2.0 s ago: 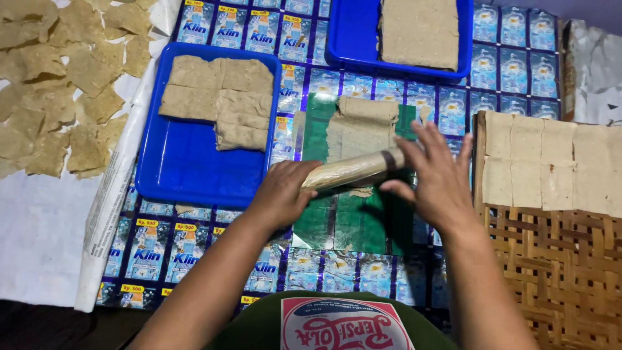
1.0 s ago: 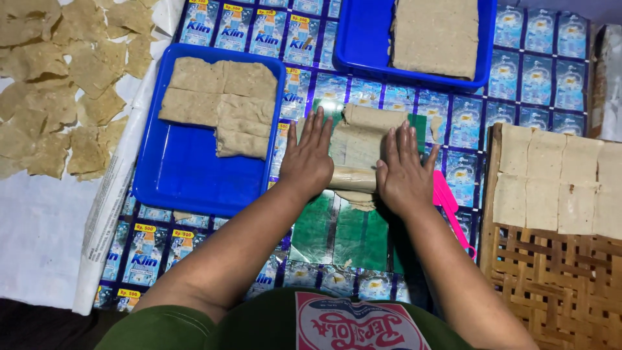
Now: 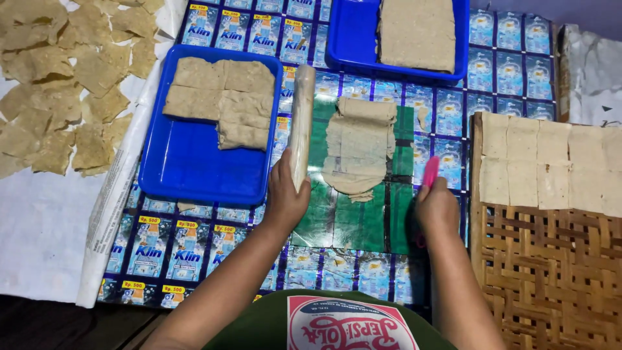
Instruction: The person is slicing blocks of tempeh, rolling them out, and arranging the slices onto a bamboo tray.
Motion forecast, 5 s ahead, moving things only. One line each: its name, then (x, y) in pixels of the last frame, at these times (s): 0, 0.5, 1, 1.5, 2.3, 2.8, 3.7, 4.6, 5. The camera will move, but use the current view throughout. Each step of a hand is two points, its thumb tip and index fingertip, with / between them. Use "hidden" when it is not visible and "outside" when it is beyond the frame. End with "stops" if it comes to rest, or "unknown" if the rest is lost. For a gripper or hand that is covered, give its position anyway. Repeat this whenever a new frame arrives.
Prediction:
pink plastic spatula: (427, 192) (342, 195) (331, 176) (336, 144) (444, 143) (430, 140) (403, 139) (411, 172) (378, 168)
left hand: (308, 182)/(289, 150) (309, 185)/(308, 160) (308, 184)/(307, 160) (307, 183)/(307, 158) (310, 187)/(310, 163) stops
right hand: (423, 189)/(433, 190) (346, 193)/(353, 194) (341, 177)/(348, 179) (344, 146)/(352, 147) (431, 146)/(432, 150) (414, 142)/(416, 146) (391, 147)/(392, 144) (400, 177)/(402, 177) (370, 176)/(370, 173)

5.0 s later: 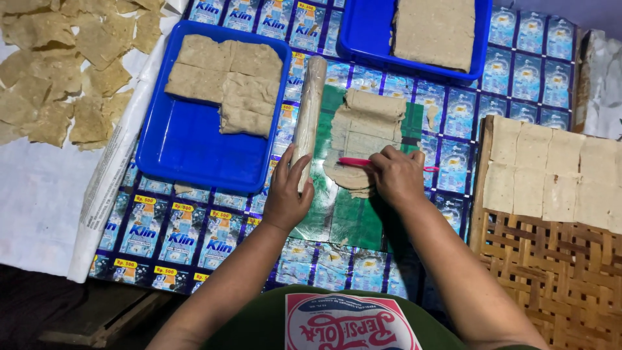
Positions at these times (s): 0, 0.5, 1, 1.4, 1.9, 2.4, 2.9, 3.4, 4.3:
wooden rolling pin: (308, 122) (307, 123) (308, 123) (307, 123) (305, 125) (306, 125) (306, 125) (301, 124) (294, 126)
pink plastic spatula: (384, 165) (440, 193) (431, 163) (404, 209) (400, 207) (384, 206) (386, 205) (421, 208) (421, 185)
left hand: (308, 179)/(311, 156) (309, 179)/(311, 156) (310, 180)/(312, 156) (310, 180)/(312, 157) (309, 182)/(311, 159) (310, 183)/(311, 160) (309, 183)/(311, 160) (326, 186)/(323, 155) (362, 139)/(355, 136)
right hand: (373, 170)/(374, 168) (432, 192)/(421, 173) (431, 158)/(431, 152) (400, 205)/(403, 212) (399, 204)/(402, 211) (382, 205)/(385, 209) (385, 204)/(389, 207) (421, 210)/(407, 190) (408, 192)/(408, 175)

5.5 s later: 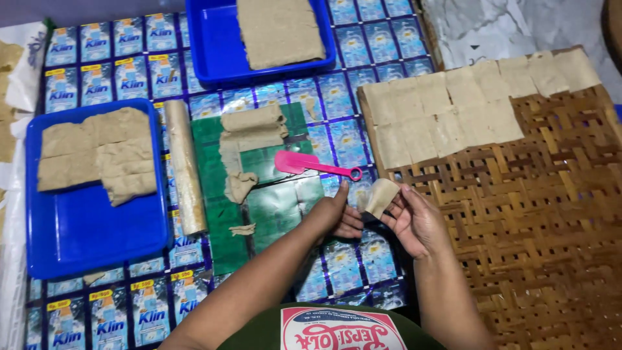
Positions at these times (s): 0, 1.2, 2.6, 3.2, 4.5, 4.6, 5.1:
pink plastic spatula: (316, 167) (316, 167) (316, 167) (298, 171) (261, 187) (256, 172) (247, 190)
thin rectangular tempeh slice: (380, 197) (535, 108) (526, 110) hidden hidden hidden hidden
left hand: (344, 182)/(359, 217) (374, 208)/(373, 211) (355, 200)/(362, 204) (247, 228)/(223, 205) (229, 225)/(219, 210) stops
right hand: (406, 189)/(395, 184) (551, 125)/(548, 109) (378, 167)/(368, 158) (308, 166)/(292, 171) (269, 198)/(267, 191) (277, 190)/(260, 174) (268, 192)/(250, 191)

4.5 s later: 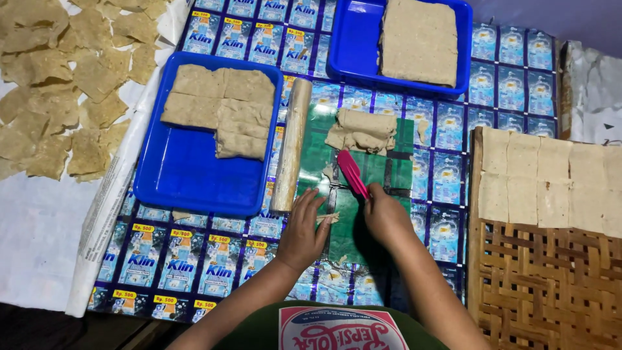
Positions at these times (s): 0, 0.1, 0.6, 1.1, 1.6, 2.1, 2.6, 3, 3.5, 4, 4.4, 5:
wooden rolling pin: (291, 146) (291, 146) (291, 146) (291, 146) (292, 134) (292, 137) (287, 139) (296, 141) (357, 161) (360, 143) (359, 144) (356, 154)
pink plastic spatula: (363, 190) (371, 175) (363, 192) (382, 161) (366, 196) (385, 185) (399, 144) (365, 206) (354, 230) stops
small scrap of tempeh dough: (328, 219) (328, 219) (328, 219) (328, 219) (353, 182) (360, 152) hidden hidden hidden hidden hidden hidden
left hand: (330, 217)/(324, 199) (329, 218)/(325, 199) (327, 220)/(326, 197) (322, 224)/(319, 197) (302, 210)/(310, 187) (304, 199)/(309, 177) (296, 183)/(286, 146) (298, 189)/(265, 151) (341, 169)/(350, 139) (333, 116)/(327, 117) (328, 116)/(328, 93) (329, 149)/(328, 128)
right hand: (368, 204)/(366, 195) (383, 201)/(370, 178) (381, 202)/(359, 192) (393, 178)/(381, 164) (382, 211)/(369, 195) (398, 192)/(396, 189) (405, 151)/(407, 152) (371, 212)/(375, 213) (398, 147)/(415, 146) (397, 119)/(405, 127) (400, 127)/(404, 105) (390, 151)/(400, 126)

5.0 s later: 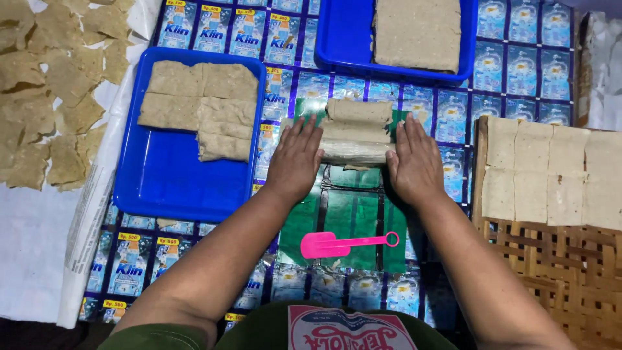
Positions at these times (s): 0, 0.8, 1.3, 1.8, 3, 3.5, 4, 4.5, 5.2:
wooden rolling pin: (354, 152) (350, 174) (353, 138) (346, 164) (355, 139) (350, 175) (353, 147) (354, 140) (353, 158)
flattened sheet of tempeh dough: (357, 129) (353, 143) (354, 145) (352, 137) (357, 148) (354, 139) (355, 131) (355, 148) (355, 137)
left hand: (322, 151)/(321, 128) (323, 179)/(317, 150) (318, 108)/(306, 74) (313, 161)/(314, 141) (321, 103)/(310, 69) (321, 190)/(322, 160) (334, 136)/(323, 109) (327, 107)/(321, 77) (319, 196)/(305, 170)
right hand: (388, 151)/(399, 123) (380, 183)/(397, 153) (385, 107)/(406, 76) (376, 165)/(382, 140) (383, 99)/(407, 68) (375, 186)/(392, 154) (377, 136)/(397, 107) (379, 107)/(403, 79) (344, 251)/(335, 227)

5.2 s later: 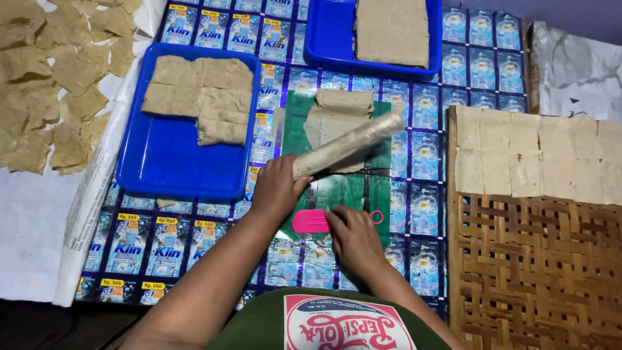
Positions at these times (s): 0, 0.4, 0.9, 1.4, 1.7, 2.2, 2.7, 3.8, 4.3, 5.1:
wooden rolling pin: (340, 149) (290, 132) (293, 131) (295, 133) (294, 132) stops
pink plastic spatula: (335, 220) (342, 227) (372, 190) (370, 177) (370, 165) (365, 144) (322, 186) (310, 152) (385, 145) (398, 131)
left hand: (310, 183)/(296, 158) (291, 180)/(286, 158) (295, 186)/(299, 168) (296, 187)/(301, 169) (295, 187)/(300, 169) (293, 188)/(298, 169) (291, 187)/(296, 169) stops
right hand: (335, 236)/(325, 212) (343, 237)/(341, 211) (372, 186)/(376, 188) (371, 175)/(375, 180) (370, 164)/(376, 170) (367, 148)/(373, 153) (332, 190)/(339, 193) (323, 157)/(330, 161) (395, 158)/(394, 154) (395, 139)/(396, 140)

